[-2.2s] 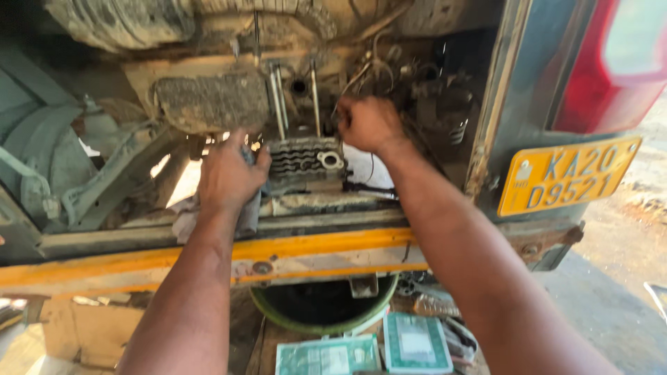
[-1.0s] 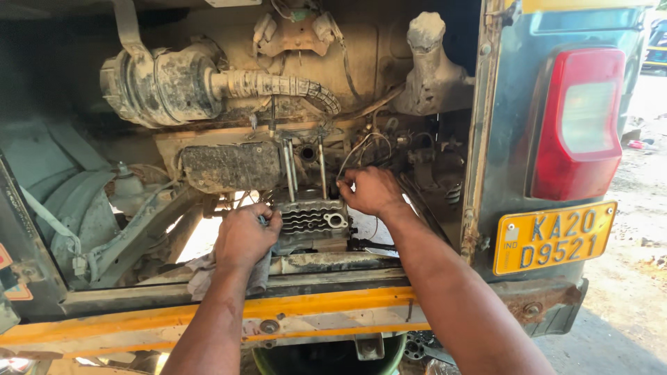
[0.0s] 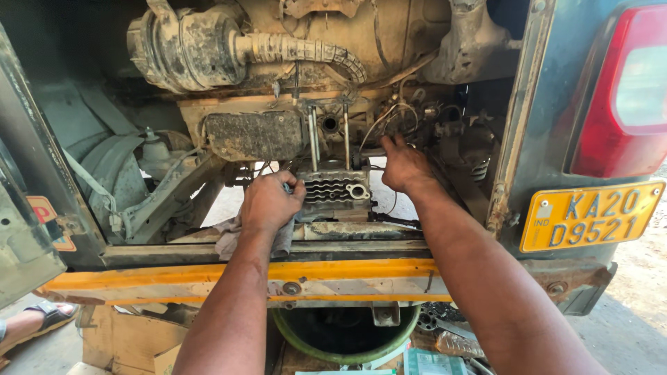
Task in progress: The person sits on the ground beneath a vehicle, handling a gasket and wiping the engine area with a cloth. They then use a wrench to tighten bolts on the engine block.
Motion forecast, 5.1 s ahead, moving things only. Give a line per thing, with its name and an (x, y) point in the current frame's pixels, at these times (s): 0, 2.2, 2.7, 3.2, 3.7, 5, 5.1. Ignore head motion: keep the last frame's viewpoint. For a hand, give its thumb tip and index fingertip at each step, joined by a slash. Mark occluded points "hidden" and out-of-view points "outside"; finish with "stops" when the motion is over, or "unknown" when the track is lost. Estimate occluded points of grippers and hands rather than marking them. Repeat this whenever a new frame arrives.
grey cloth rag: (250, 237) (318, 213) (319, 214) (319, 227) outside (359, 345) (355, 337)
black plastic chain guide: hidden hidden hidden hidden (334, 291) (344, 319) outside
right hand: (393, 173)/(385, 139) (347, 213)/(355, 184) (349, 211)/(355, 186) (347, 225)/(347, 183) (366, 333)/(356, 284) (372, 365)/(365, 338) (387, 346)/(384, 316)

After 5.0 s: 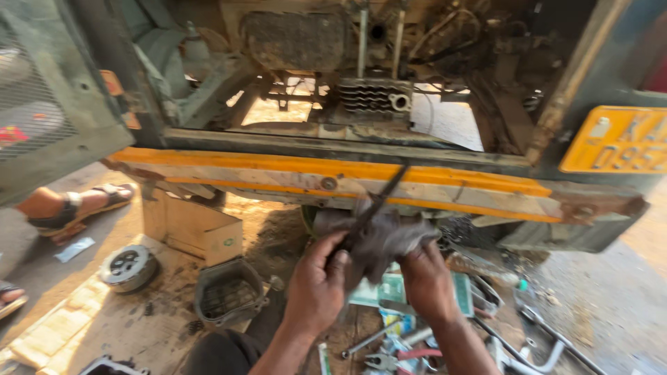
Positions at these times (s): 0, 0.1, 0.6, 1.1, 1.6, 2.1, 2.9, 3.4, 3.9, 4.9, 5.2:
grey cloth rag: (380, 240) (383, 220) (422, 237) (422, 235) (406, 272) (379, 350) stops
black plastic chain guide: (373, 208) (361, 256) (383, 242) (403, 229) (421, 217) (391, 209) (420, 250) stops
left hand: (346, 252)/(347, 234) (367, 255)/(366, 241) (392, 276)/(384, 268) (378, 263)/(371, 248) (390, 254)/(388, 242) (357, 236)/(371, 228) (379, 234)/(391, 233) (386, 246)/(399, 236) (401, 254)/(396, 223) (391, 245)/(400, 228) (386, 239)/(390, 211)
right hand: (389, 261)/(386, 239) (408, 239)/(409, 214) (450, 211)/(454, 193) (450, 209)/(460, 185) (408, 216)/(416, 191) (421, 287)/(414, 245) (442, 253)/(450, 235) (442, 253)/(455, 244) (443, 252)/(461, 244) (452, 251)/(462, 252) (443, 253)/(453, 253)

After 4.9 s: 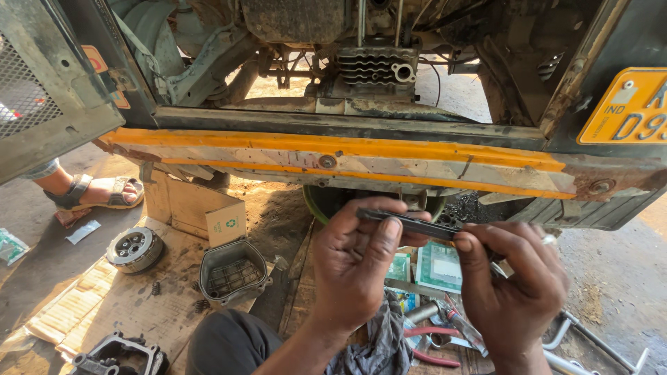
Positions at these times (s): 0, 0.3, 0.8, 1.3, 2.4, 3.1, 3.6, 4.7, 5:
black plastic chain guide: (432, 229) (430, 227) (430, 225) (426, 222) (440, 232) (435, 226) (431, 221) (407, 208) (439, 233)
left hand: (394, 225)/(403, 207) (389, 218)/(392, 188) (391, 219)/(398, 197) (377, 211)/(382, 182) (398, 197)/(406, 178) (394, 198)/(404, 190) (421, 224)/(417, 210) (412, 220)/(425, 205) (423, 242)/(441, 259)
right hand: (461, 231)/(472, 232) (451, 233)/(461, 233) (449, 234)/(452, 230) (440, 234)/(445, 223) (469, 237)/(441, 270) (462, 238)/(447, 258) (453, 240)/(446, 248) (427, 253)/(434, 238) (465, 238)/(464, 190)

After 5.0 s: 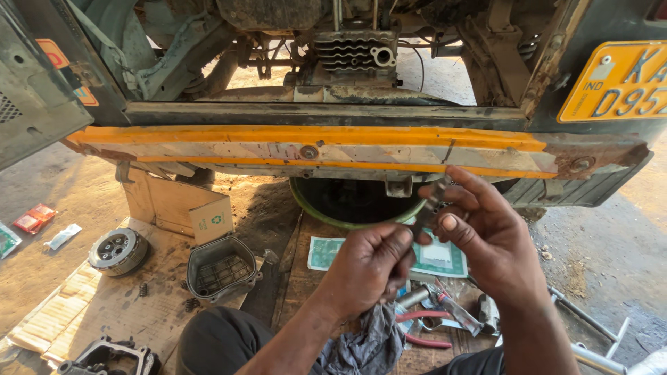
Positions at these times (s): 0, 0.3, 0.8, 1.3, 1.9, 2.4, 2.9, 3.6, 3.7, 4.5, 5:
black plastic chain guide: (422, 221) (430, 229) (431, 229) (432, 221) (446, 212) (452, 208) (443, 205) (417, 144) (417, 124) (418, 2) outside
left hand: (406, 231)/(425, 247) (418, 243)/(431, 259) (416, 247)/(428, 261) (423, 241)/(426, 246) (405, 251)/(420, 213) (405, 236)/(418, 214) (399, 228)/(404, 202) (430, 152)/(417, 144) (415, 83)/(412, 61) outside outside
right hand: (448, 224)/(446, 176) (446, 225)/(442, 194) (450, 221)/(443, 205) (464, 199)/(457, 188) (505, 179)/(507, 169) (498, 192)/(501, 171) (505, 189)/(503, 187) (441, 144)/(430, 108) (459, 74)/(450, 52) (383, 15)/(385, 16) outside

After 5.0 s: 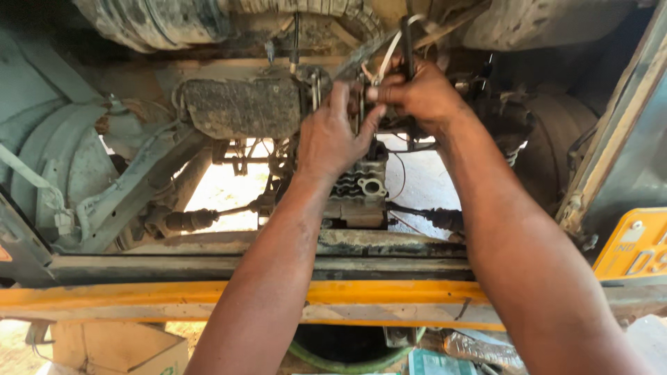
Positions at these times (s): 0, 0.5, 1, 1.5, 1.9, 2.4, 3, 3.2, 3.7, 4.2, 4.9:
black plastic chain guide: (409, 73) (464, 51) (418, 79) (384, 138) (380, 144) (385, 144) (385, 144) (386, 146) (389, 144) (387, 131) (387, 131)
grey engine gasket: (357, 60) (359, 70) (356, 85) (372, 95) (370, 95) (369, 94) (372, 92) (376, 93) (367, 98) (362, 98) (358, 102)
white plastic strap: (391, 50) (288, 189) (306, 220) (317, 193) (310, 192) (309, 193) (309, 191) (310, 192) (310, 192) (309, 192) (300, 203)
left hand: (378, 110)/(355, 89) (379, 107)/(373, 89) (367, 140)/(360, 129) (360, 99)/(351, 92) (360, 100)/(347, 95) (360, 99)/(348, 95) (363, 100)/(348, 97) (365, 102)/(350, 98) (365, 103)/(350, 98) (356, 94)/(339, 99) (339, 117)/(339, 102)
right hand: (372, 99)/(377, 78) (432, 39)/(413, 48) (395, 61)/(390, 60) (362, 122)/(362, 119) (363, 132)/(363, 119) (383, 132)/(367, 109) (366, 135)/(363, 126) (366, 137)/(362, 125) (365, 138)/(370, 130) (367, 120)/(359, 97) (368, 143)/(362, 118)

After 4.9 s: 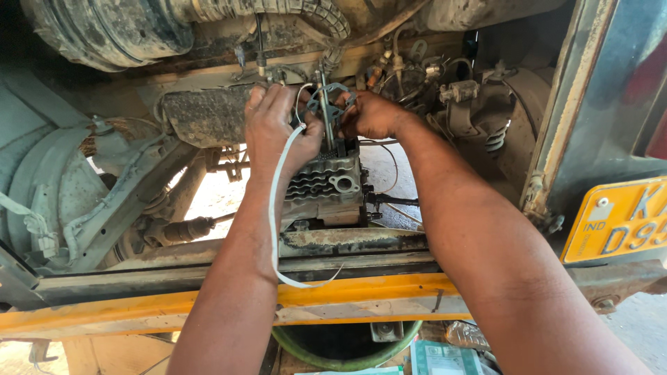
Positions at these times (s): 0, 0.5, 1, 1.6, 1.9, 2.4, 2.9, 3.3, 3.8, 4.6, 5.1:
grey engine gasket: (330, 98) (330, 91) (324, 72) (317, 57) (314, 57) (307, 53) (314, 66) (304, 53) (295, 64) (292, 59) (289, 61)
white plastic strap: (273, 203) (282, 203) (286, 200) (296, 200) (265, 210) (166, 199) (156, 183) (155, 185) (145, 159) (135, 139) (142, 161)
metal timing chain: (325, 148) (323, 148) hidden hidden hidden (313, 142) (319, 148) stops
left hand: (303, 116)/(301, 101) (303, 106)/(301, 99) (303, 95)/(299, 88) (302, 101)/(300, 88) (304, 102)/(292, 109) (280, 114)/(260, 104) (292, 124)/(253, 62) (291, 129)/(239, 60) (293, 128)/(240, 57) (294, 124)/(232, 58) (293, 125)/(229, 55)
right hand: (344, 137)/(336, 114) (337, 108)/(333, 97) (326, 69)/(324, 57) (323, 58)/(321, 38) (322, 53)/(321, 38) (336, 36)/(336, 24) (338, 56)/(340, 48) (340, 54)/(341, 53) (332, 62)/(332, 58) (328, 55)/(332, 51) (327, 51)/(330, 48)

